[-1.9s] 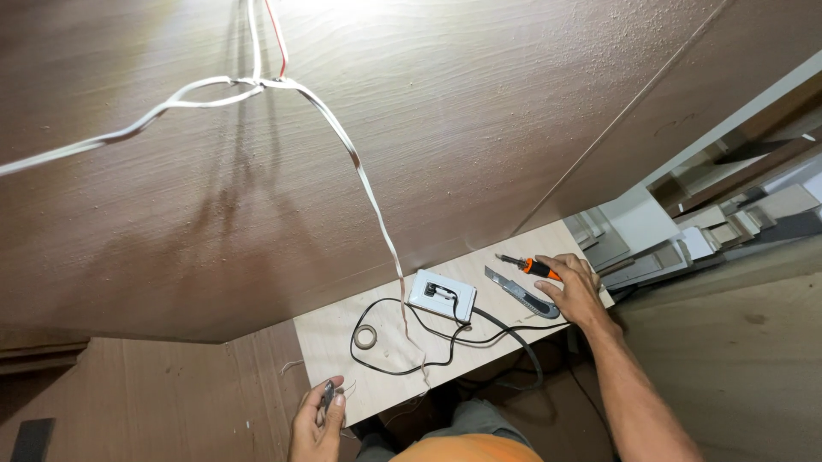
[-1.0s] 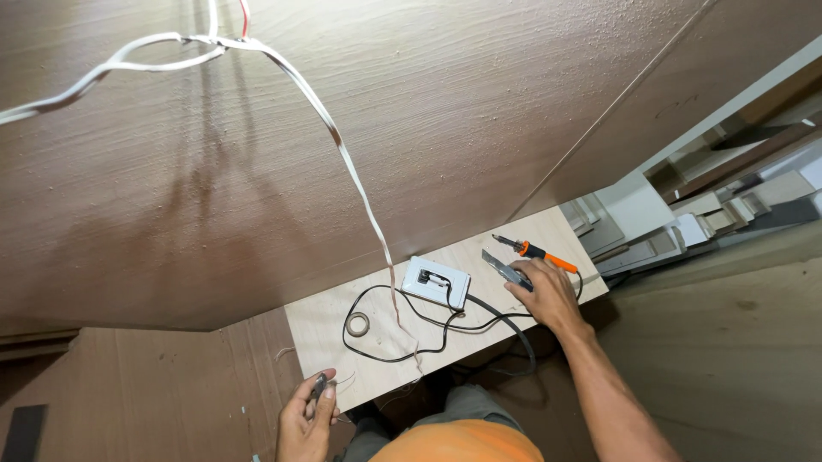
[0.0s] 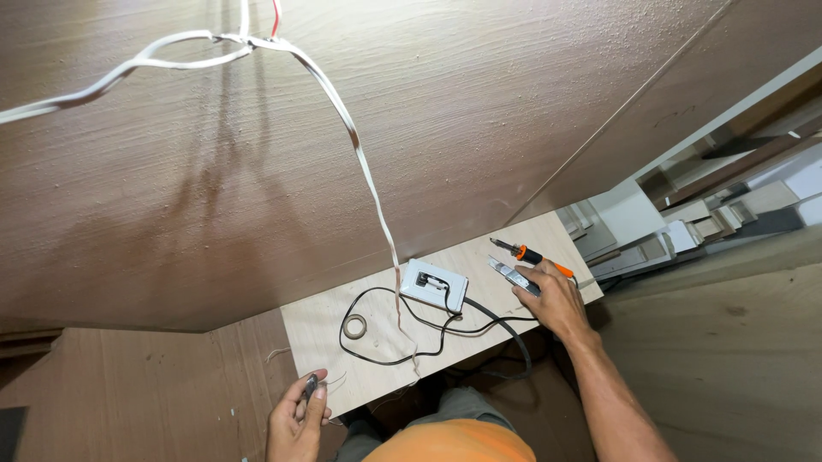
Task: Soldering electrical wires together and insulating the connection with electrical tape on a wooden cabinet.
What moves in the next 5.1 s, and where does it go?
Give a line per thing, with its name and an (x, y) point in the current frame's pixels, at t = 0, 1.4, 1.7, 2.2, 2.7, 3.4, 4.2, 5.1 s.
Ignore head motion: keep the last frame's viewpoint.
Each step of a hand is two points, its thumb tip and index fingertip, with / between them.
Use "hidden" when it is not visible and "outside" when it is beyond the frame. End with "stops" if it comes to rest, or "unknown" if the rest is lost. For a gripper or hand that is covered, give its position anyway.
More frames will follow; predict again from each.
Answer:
gray utility knife: (520, 280) (503, 277) (501, 286) stops
bundle of solder wire: (308, 391) (309, 383) (321, 383) (332, 363) hidden hidden hidden hidden
white electrical wire: (254, 42) (254, 42) (254, 42) (254, 42) (254, 42) (284, 63) (308, 76) (282, 60)
left hand: (322, 388)/(325, 372) (323, 379)/(324, 363) (319, 370)/(316, 358) (326, 354)/(326, 335) (282, 255)/(276, 247) (260, 90)/(225, 57) (285, 129)/(236, 85) (393, 382)/(386, 340)
right hand: (516, 291)/(518, 266) (498, 290)/(503, 262) (485, 307)/(487, 290) (469, 338)/(469, 326) (462, 229)/(452, 215) (320, 98)/(309, 75) (330, 105)/(325, 77) (432, 148)/(422, 164)

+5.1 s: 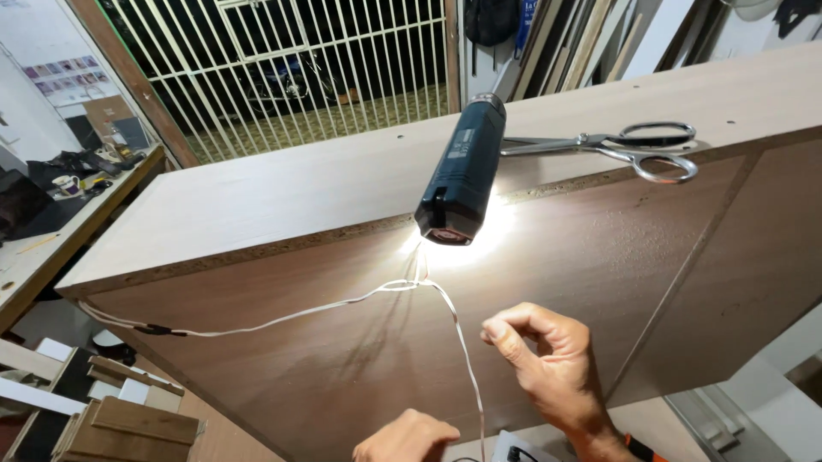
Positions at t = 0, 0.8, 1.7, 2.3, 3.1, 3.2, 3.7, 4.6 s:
left hand: (463, 449)/(462, 440) (441, 354)/(443, 337) (447, 313)/(460, 309) (447, 312)/(460, 318) (425, 295)/(423, 291) (425, 293)/(427, 284) (424, 291)/(418, 285) (425, 290)/(420, 282)
right hand: (490, 323)/(486, 332) (468, 332)/(467, 327) (456, 326)/(455, 333) (459, 311)/(446, 320) (436, 300)/(432, 315) (437, 300)/(432, 311) (434, 299)/(437, 316) (443, 294)/(453, 306)

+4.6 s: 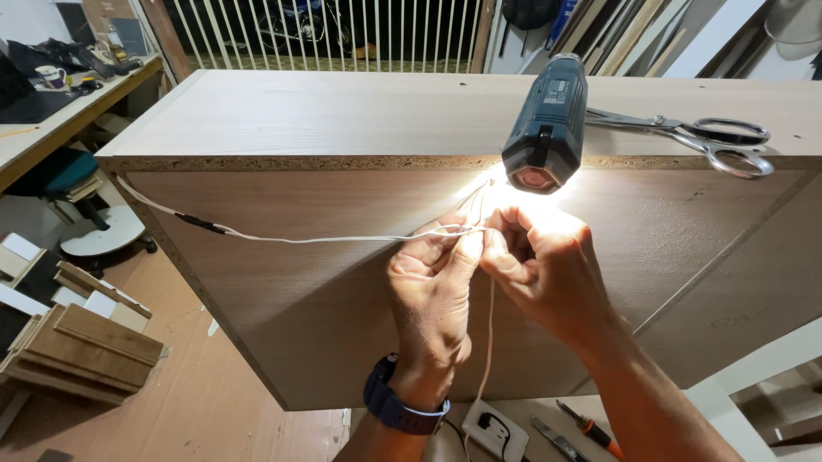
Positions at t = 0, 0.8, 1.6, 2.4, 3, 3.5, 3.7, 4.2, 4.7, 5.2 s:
white electrical wire: (475, 228) (481, 234) (489, 200) (505, 201) (503, 208) (495, 210) (491, 212) (489, 219) (488, 221) (499, 292)
left hand: (475, 237)/(469, 230) (464, 251)/(446, 224) (487, 214)/(481, 185) (455, 218)/(504, 178) (473, 229)/(461, 231) (491, 225)/(496, 170) (530, 271)/(514, 274) (478, 225)/(479, 212) (473, 219)/(473, 210) (473, 244)/(465, 249)
right hand: (497, 242)/(507, 255) (501, 269)/(496, 256) (523, 203)/(552, 212) (526, 205)/(559, 212) (537, 208)/(567, 217) (535, 199)/(564, 208) (540, 202)/(568, 213) (528, 217)/(556, 228) (528, 223)/(553, 235) (516, 267)/(522, 269)

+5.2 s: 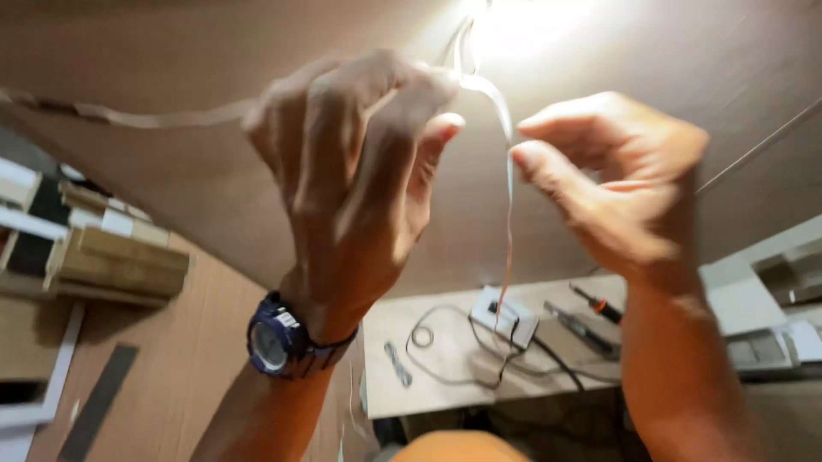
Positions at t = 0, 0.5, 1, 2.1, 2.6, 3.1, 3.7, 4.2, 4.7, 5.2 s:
roll of black electrical tape: (421, 336) (421, 336) (435, 331) (432, 387) (438, 398) (437, 416) (437, 444) stops
left hand: (446, 118)/(432, 128) (416, 433)/(415, 443) (424, 342)/(438, 320) (425, 406)/(414, 367) (429, 414)/(419, 373) (415, 409)/(423, 377) (424, 419)/(439, 396) (427, 423)/(440, 405) stops
right hand: (521, 150)/(529, 151) (504, 450)/(477, 440) (496, 423)/(481, 403) (427, 424)/(433, 363) (435, 419)/(440, 378) (445, 433)/(452, 403) (450, 445)/(444, 430) (449, 449)/(450, 447) (455, 446)/(459, 446) (451, 446)/(448, 435)

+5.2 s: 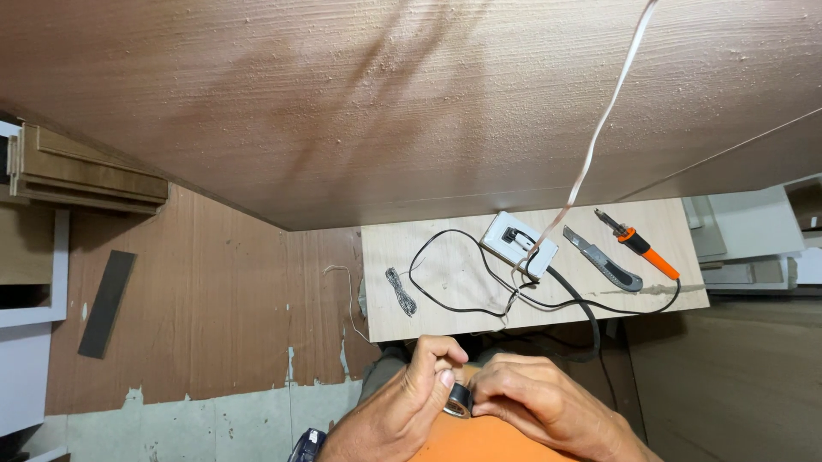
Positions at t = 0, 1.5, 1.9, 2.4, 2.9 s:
right hand: (476, 409)/(473, 397) (470, 418)/(466, 412) (477, 418)/(473, 416) (474, 413)/(473, 401) (478, 400)/(472, 392)

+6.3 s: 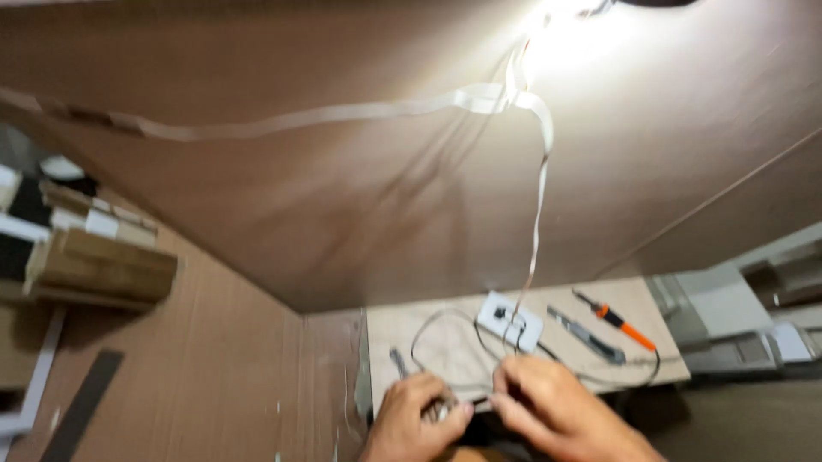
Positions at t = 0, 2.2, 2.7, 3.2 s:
roll of black electrical tape: (441, 411) hidden hidden (428, 380)
metal scissors: hidden outside outside (675, 355)
right hand: (489, 396)/(506, 401) outside outside (694, 433)/(665, 380)

